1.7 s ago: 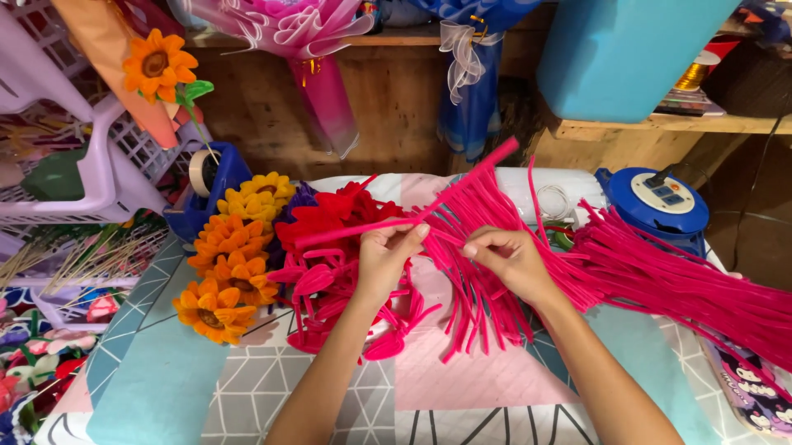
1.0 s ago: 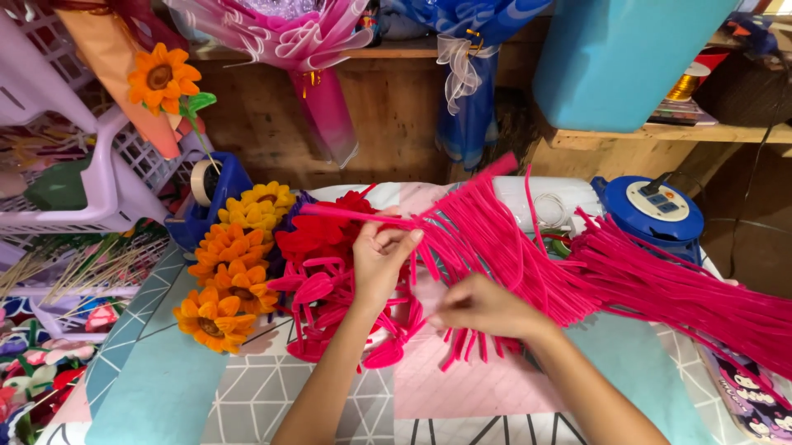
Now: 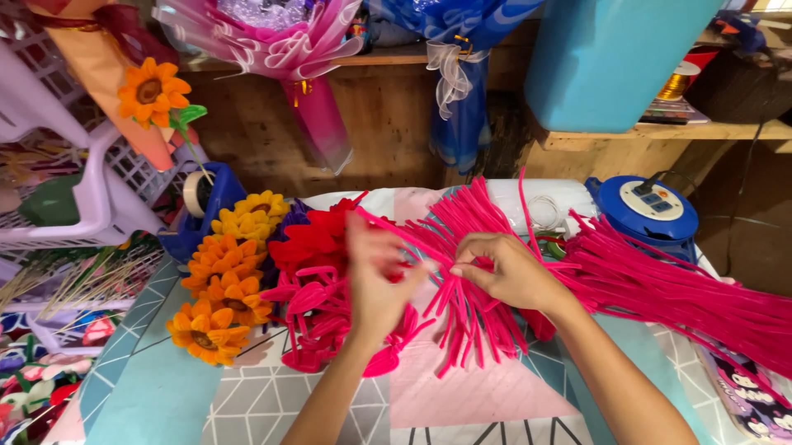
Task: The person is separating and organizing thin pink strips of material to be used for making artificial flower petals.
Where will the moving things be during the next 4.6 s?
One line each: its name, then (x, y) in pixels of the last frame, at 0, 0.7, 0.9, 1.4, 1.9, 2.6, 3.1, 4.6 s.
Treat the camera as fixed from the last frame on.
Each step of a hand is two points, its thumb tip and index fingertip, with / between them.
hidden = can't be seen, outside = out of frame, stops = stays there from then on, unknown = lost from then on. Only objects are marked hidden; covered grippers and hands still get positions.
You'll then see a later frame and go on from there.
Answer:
pink pipe-cleaner petal: (436, 261) (433, 274) (429, 280) (428, 290) (423, 288) (446, 319) (452, 325) (388, 277)
left hand: (432, 266)/(357, 210) (434, 282)/(433, 281) (437, 289)/(452, 298) (447, 308)/(469, 302) (441, 301)/(461, 292) (464, 341)/(477, 363) (467, 357)/(495, 377) (403, 259)/(410, 224)
right hand: (454, 271)/(457, 274) (433, 265)/(437, 269) (431, 268)/(433, 272) (432, 269)/(429, 272) (439, 282)/(423, 255) (457, 312)/(431, 302) (456, 312)/(437, 311) (413, 295)/(414, 268)

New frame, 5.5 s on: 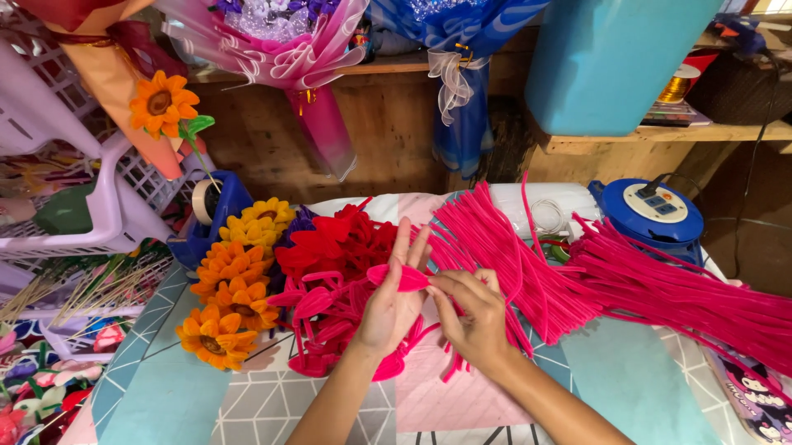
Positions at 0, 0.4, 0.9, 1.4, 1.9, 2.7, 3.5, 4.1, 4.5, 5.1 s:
pink pipe-cleaner petal: (401, 278) (420, 289) (422, 312) (431, 336) (430, 300) (440, 324) (424, 318) (424, 320) (420, 320) (431, 320)
left hand: (397, 257)/(406, 220) (401, 261)/(429, 270) (428, 322)/(427, 327) (448, 346)/(436, 355) (414, 302)/(417, 306) (430, 320)/(423, 332) (430, 320)/(430, 325) (423, 326)/(419, 336) (419, 325)/(414, 336) (412, 318)/(414, 324)
right hand: (430, 290)/(428, 283) (452, 289)/(446, 284) (438, 316)/(436, 317) (472, 311)/(467, 313) (449, 300)/(440, 298) (438, 308)/(435, 309) (437, 316)/(432, 310) (439, 314)/(439, 316) (430, 330)/(425, 315) (434, 326)/(430, 321)

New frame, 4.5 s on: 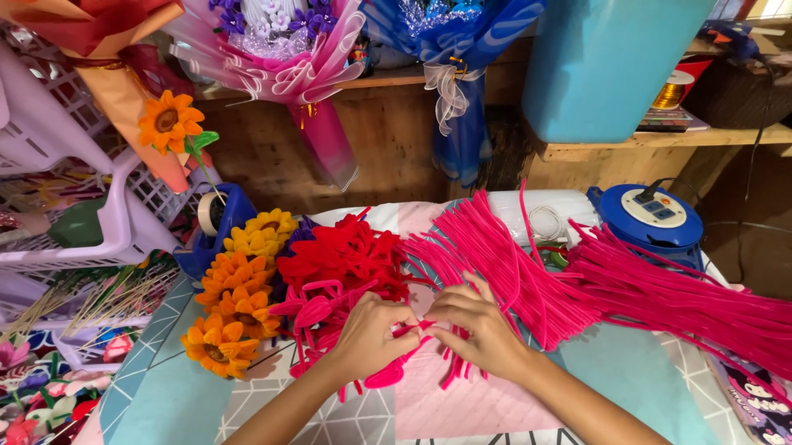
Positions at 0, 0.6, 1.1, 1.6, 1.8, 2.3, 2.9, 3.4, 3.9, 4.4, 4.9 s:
pink pipe-cleaner petal: (420, 326) (431, 327) (414, 274) (411, 277) (415, 279) (428, 295) (429, 293) (434, 311) (427, 306) (423, 320) (436, 306)
left hand: (419, 331)/(414, 342) (412, 324)/(415, 330) (432, 289)/(433, 287) (437, 286)/(438, 288) (440, 287)/(438, 294) (453, 298)/(450, 303) (450, 300)/(463, 305) (458, 309)/(472, 303) (447, 309)/(413, 336) (450, 314)/(457, 306) (454, 303)/(447, 326)
right hand: (429, 335)/(425, 320) (435, 332)/(431, 328) (435, 315)/(430, 303) (432, 310)/(424, 309) (432, 313)/(422, 307) (443, 323)/(435, 313) (442, 328)/(434, 327) (443, 336)/(441, 340) (438, 340)/(439, 348) (441, 341)/(438, 345) (450, 328)/(448, 336)

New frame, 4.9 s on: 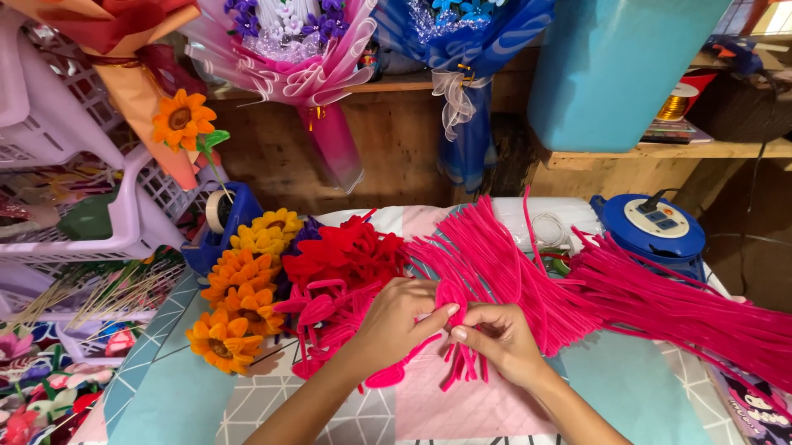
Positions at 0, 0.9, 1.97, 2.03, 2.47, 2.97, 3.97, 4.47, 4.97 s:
pink pipe-cleaner petal: (450, 300) (471, 291) (453, 296) (453, 296) (339, 290) (298, 294) hidden hidden hidden
pink pipe cleaner: hidden hidden hidden hidden hidden hidden (448, 240) (373, 238) (446, 268)
left hand: (457, 307)/(450, 329) (423, 257)/(443, 249) (406, 254)/(417, 242) (395, 253)/(406, 240) (342, 367)/(366, 327) (371, 411)/(389, 333) (437, 257)/(426, 237) (335, 227)/(343, 216) (379, 243)/(387, 234)
right hand: (452, 331)/(450, 340) (447, 315)/(457, 321) (437, 319)/(456, 325) (437, 319)/(454, 325) (370, 307)/(379, 297) (473, 267)/(472, 263) (459, 251)/(452, 253) (453, 269)/(450, 260) (495, 229)/(495, 231)

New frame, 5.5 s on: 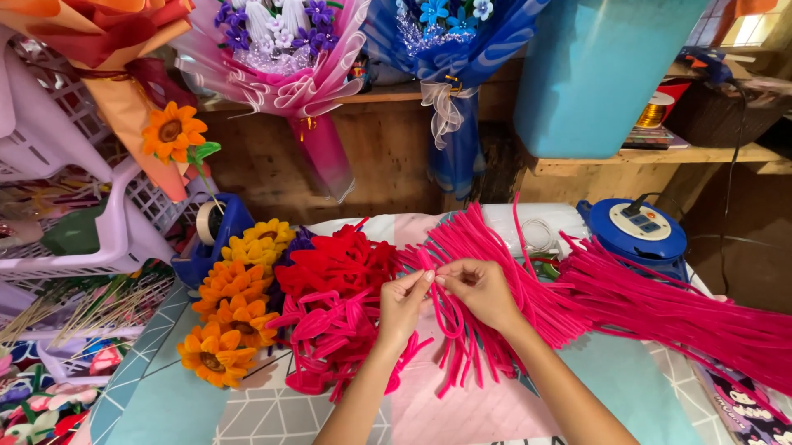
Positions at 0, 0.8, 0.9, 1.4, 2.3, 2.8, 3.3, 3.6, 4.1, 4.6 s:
pink pipe cleaner: (445, 303) (393, 267) (393, 268) (378, 269) (413, 297) (410, 289) (417, 282) (417, 284) (406, 277) (418, 287)
left hand: (434, 273)/(432, 264) (370, 253)/(373, 243) (367, 253)/(370, 243) (360, 251)/(363, 242) (410, 268)/(414, 258) (392, 261)/(396, 246) (410, 265)/(415, 249) (412, 266)/(405, 249) (395, 258)/(382, 242) (413, 264)/(405, 251)
right hand: (436, 282)/(433, 270) (417, 301)/(424, 279) (419, 299)/(425, 280) (414, 303)/(414, 302) (420, 314)/(409, 301) (416, 317)/(409, 303) (420, 301)/(424, 310) (421, 295)/(423, 310) (429, 283)/(421, 278) (426, 308)/(421, 300)

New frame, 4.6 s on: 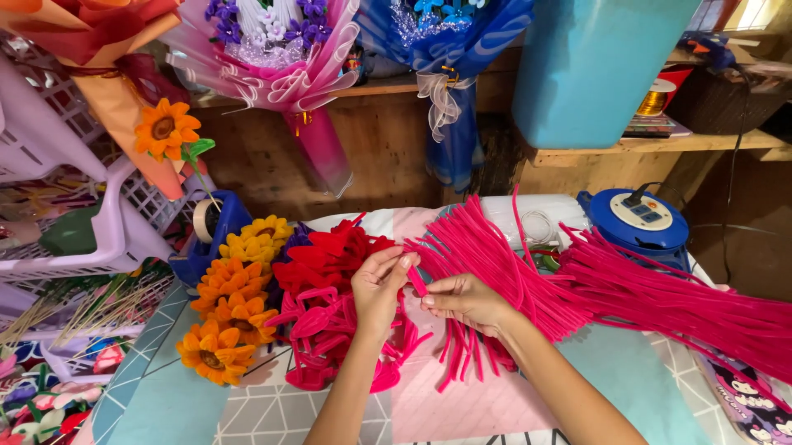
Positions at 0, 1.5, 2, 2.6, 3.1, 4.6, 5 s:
pink pipe cleaner: (416, 281) (406, 272) (393, 267) (349, 267) (351, 268) (383, 276) (364, 278)
pink pipe cleaner: hidden hidden (439, 257) (393, 259) (423, 248) (413, 269) (388, 260)
left hand: (410, 259)/(402, 246) (420, 276)/(429, 267) (408, 260)/(412, 252) (351, 247)/(354, 238) (354, 246)/(357, 238) (400, 261)/(403, 253) (370, 253)/(370, 247)
right hand: (424, 302)/(420, 294) (481, 281)/(482, 282) (447, 276)/(443, 267) (441, 282)/(438, 272) (505, 225)/(505, 230) (425, 294)/(431, 264) (422, 293)/(427, 276)

